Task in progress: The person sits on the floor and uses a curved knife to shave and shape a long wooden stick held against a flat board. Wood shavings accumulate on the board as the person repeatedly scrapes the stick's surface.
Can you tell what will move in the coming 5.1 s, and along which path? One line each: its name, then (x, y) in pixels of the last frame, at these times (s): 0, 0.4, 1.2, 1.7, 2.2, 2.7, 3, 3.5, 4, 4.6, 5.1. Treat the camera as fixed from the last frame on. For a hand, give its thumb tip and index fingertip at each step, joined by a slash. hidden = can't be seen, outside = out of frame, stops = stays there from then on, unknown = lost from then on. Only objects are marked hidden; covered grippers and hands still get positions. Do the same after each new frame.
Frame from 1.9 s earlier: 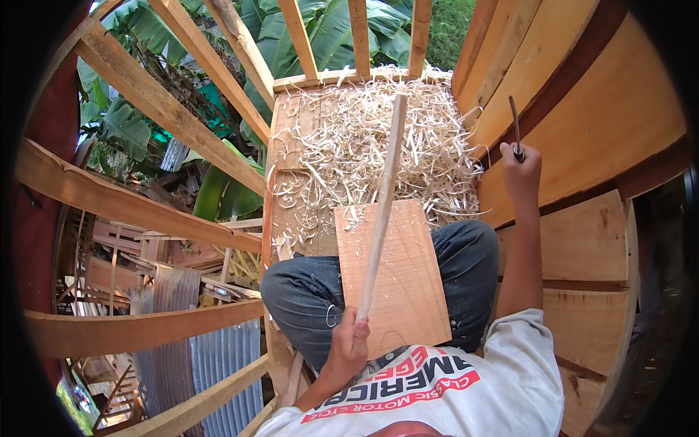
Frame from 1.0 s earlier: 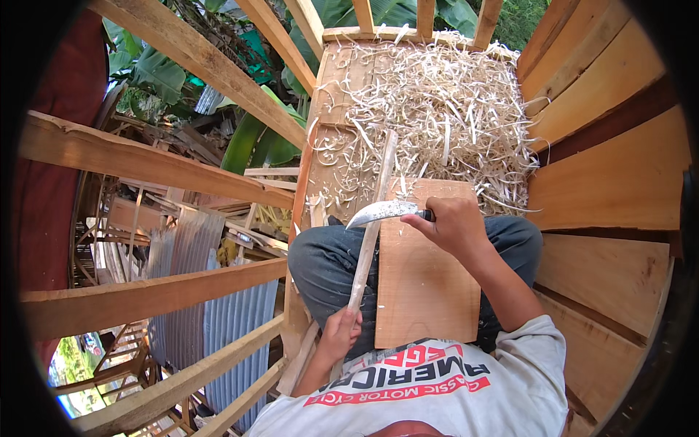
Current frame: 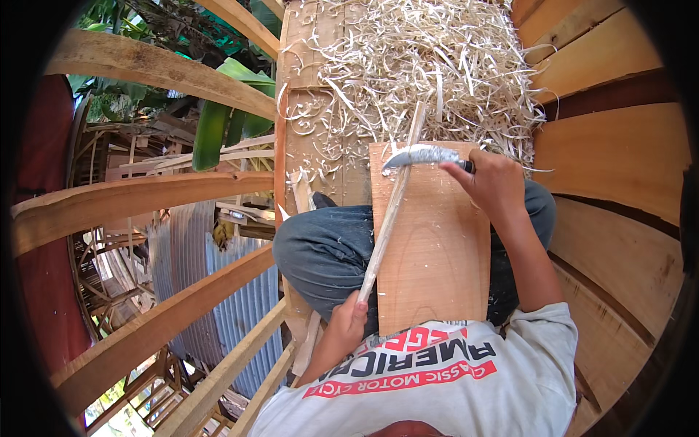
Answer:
long pale wooden stick: (390, 215) (390, 210) (384, 206) (380, 204) (372, 205) (382, 206) (382, 201) (382, 205) (420, 238) (409, 229) (401, 225)
curved knife with dark handle: (429, 155) (411, 205) (404, 202) (447, 126) (400, 143) (442, 117) (413, 150) (473, 85) (476, 200) (464, 189) (498, 120)
left hand: (363, 301)/(365, 307) (362, 300)/(365, 307) (364, 297)/(367, 303) (361, 295)/(366, 299) (362, 292)/(365, 304) (366, 293)/(366, 296) (369, 293)/(366, 297) (369, 294)/(363, 296) (383, 320)/(369, 314) (379, 313)/(366, 309) (377, 312)/(363, 306)
right hand: (449, 158)/(484, 167) (429, 215)/(464, 213) (426, 204)/(462, 202) (456, 144)/(481, 159) (411, 151)/(451, 155) (452, 135)/(479, 151) (426, 162)/(463, 163) (481, 100)/(499, 124) (486, 217)/(501, 227) (476, 201)/(504, 209) (501, 143)/(516, 165)

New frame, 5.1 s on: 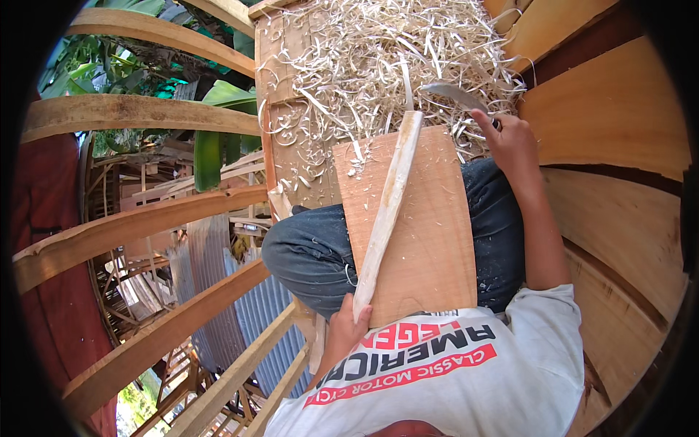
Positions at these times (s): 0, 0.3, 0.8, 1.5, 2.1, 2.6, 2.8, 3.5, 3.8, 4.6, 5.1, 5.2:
long pale wooden stick: (386, 219) (381, 216) (385, 216) (383, 218) (380, 216) (372, 210) (376, 213) (374, 209) (370, 207) (371, 207) (369, 214) (369, 213)
curved knife with dark handle: (463, 98) (413, 178) (460, 89) (424, 119) (419, 137) (426, 120) (404, 178) (410, 124) (443, 101) (424, 135) (390, 205) (390, 201)
left hand: (369, 306)/(357, 301) (369, 302)/(357, 298) (371, 302)/(358, 298) (374, 299)/(359, 297) (371, 299)/(362, 298) (369, 296)/(365, 292) stops
right hand: (468, 121)/(494, 141) (427, 188)/(463, 188) (461, 105)/(488, 129) (441, 124)/(478, 135) (428, 148)/(465, 155) (440, 137)/(470, 150) (418, 187)/(453, 184) (421, 131)/(461, 135) (449, 120)/(480, 136) (436, 154)/(472, 160) (404, 213)/(443, 202) (403, 210)/(444, 198)

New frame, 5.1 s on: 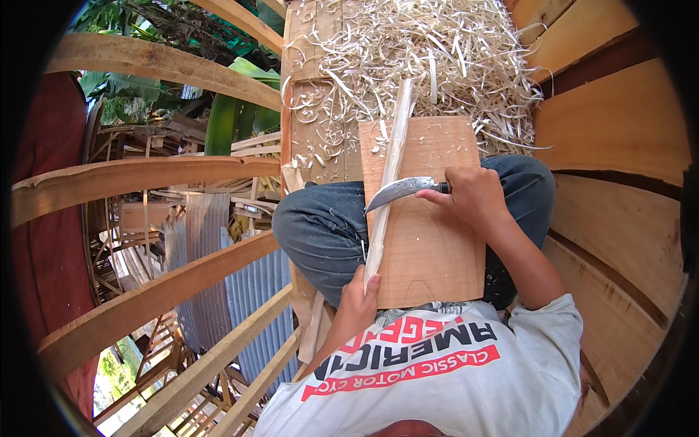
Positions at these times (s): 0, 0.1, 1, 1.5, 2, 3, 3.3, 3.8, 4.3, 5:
long pale wooden stick: (386, 194) (386, 194) (389, 200) (392, 197) (391, 192) (381, 187) (385, 178) (363, 164) (368, 168) (380, 160)
curved knife with dark handle: (408, 187) (409, 183) (417, 177) (419, 187) (492, 86) (462, 76) (505, 88) (523, 84) (519, 86) (468, 113)
left hand: (376, 272)/(374, 272) (377, 272)/(374, 272) (381, 277)/(371, 276) (376, 277)/(375, 274) (372, 276)/(377, 271) (374, 274)/(377, 264) (373, 272)/(377, 266) (372, 254)/(364, 249) (375, 246)/(366, 245) (375, 241)/(362, 251)
right hand: (422, 196)/(460, 191) (422, 192)/(460, 187) (432, 184)/(470, 186) (438, 193)/(473, 196) (491, 103)/(516, 129) (470, 93)/(496, 119) (494, 112)/(498, 122) (502, 103)/(507, 123) (500, 102)/(509, 131) (471, 129)/(485, 142)

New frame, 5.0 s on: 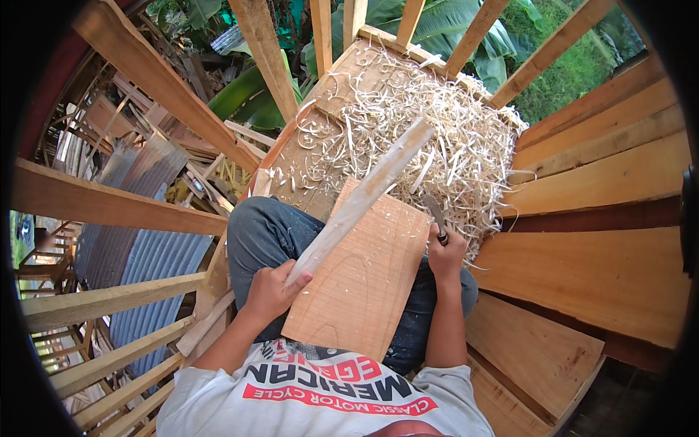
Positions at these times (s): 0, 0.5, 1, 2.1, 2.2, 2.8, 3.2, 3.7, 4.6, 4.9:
long pale wooden stick: (349, 213) (344, 221) (348, 215) (404, 225) (407, 228) (409, 236) (402, 237) (404, 244) (406, 251) (410, 255)
curved knife with dark handle: (436, 214) (393, 195) (444, 222) (464, 217) (463, 223) (424, 229) (420, 234) (424, 238) (435, 234) (443, 235)
left hand: (311, 275)/(293, 278) (313, 278)/(292, 280) (313, 276)/(294, 281) (383, 226)/(374, 261) (388, 230)/(377, 262) (400, 269)/(394, 260) (396, 271)/(388, 262) (392, 275)/(378, 263) (397, 282)/(387, 271) (397, 287)/(388, 276)
right hand: (431, 227)/(436, 242) (417, 205)/(421, 215) (442, 229)/(451, 241) (450, 224)/(447, 241) (450, 226)/(445, 242) (430, 240)/(436, 247) (430, 243)/(435, 249) (435, 248)/(440, 251) (446, 246)/(451, 250) (453, 246)/(457, 253)

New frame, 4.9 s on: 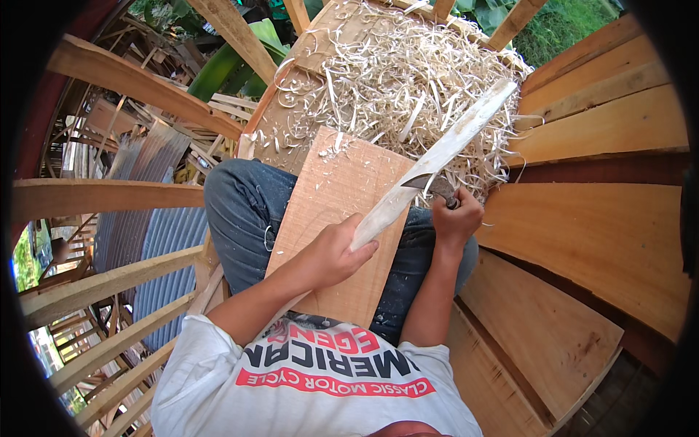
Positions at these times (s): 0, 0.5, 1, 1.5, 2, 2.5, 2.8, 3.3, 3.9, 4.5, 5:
long pale wooden stick: (390, 208) (358, 185) (358, 194) (353, 188) (362, 190) (355, 186) (361, 187) (363, 190) (362, 190) (354, 189) (357, 195)
curved knife with dark handle: (435, 185) (399, 164) (386, 188) (389, 161) (397, 156) (401, 152) (407, 150) (408, 151) (405, 156) (403, 161) (402, 170)
left hand: (375, 244)/(367, 233) (350, 230)/(344, 227) (345, 238)/(333, 238) (343, 226)/(331, 229) (352, 229)/(342, 230) (348, 225)/(337, 228) (350, 226)/(342, 228) (353, 229)/(349, 230) (351, 230)/(345, 232) (349, 227)/(347, 226) (356, 231)/(357, 221)
right hand: (446, 197)/(453, 205) (413, 209)/(414, 202) (411, 220)/(403, 223) (409, 199)/(404, 197) (414, 199)/(405, 205) (420, 194)/(410, 200) (420, 196)/(410, 202) (427, 190)/(415, 196) (431, 194)/(418, 196) (411, 195)/(418, 195) (410, 187)/(432, 204)

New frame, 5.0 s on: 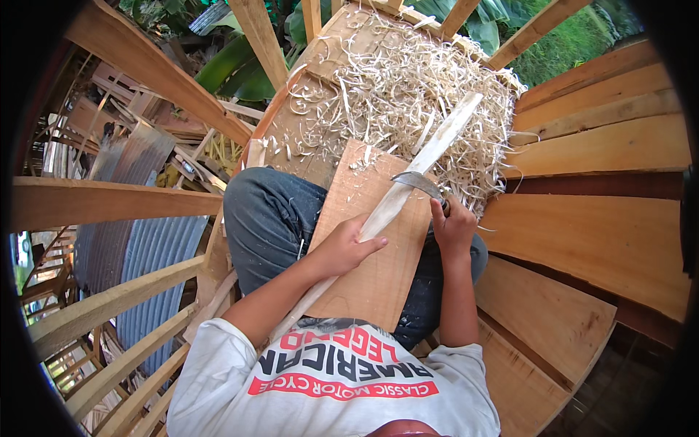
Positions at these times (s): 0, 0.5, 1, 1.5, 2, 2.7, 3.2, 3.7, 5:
long pale wooden stick: (388, 206) (395, 222) (381, 197) (382, 195) (383, 197) (386, 184) (385, 183) (384, 186) (403, 217)
curved knife with dark handle: (422, 182) (512, 159) (399, 189) (418, 171) (437, 157) (423, 156) (427, 152) (429, 153) (502, 154)
left hand: (389, 240)/(385, 230) (386, 251)/(385, 236) (366, 239)/(355, 242) (369, 237)/(358, 240) (371, 236)/(360, 239) (360, 237)/(351, 239) (359, 237)/(349, 239) (360, 242)/(351, 240) (376, 262)/(368, 258)
right hand: (430, 199)/(448, 213) (497, 176)/(494, 197) (403, 204)/(426, 217) (422, 179)/(449, 195) (436, 168)/(456, 189) (429, 201)/(421, 199) (433, 193)/(425, 193) (442, 193)/(431, 190) (488, 167)/(476, 196)

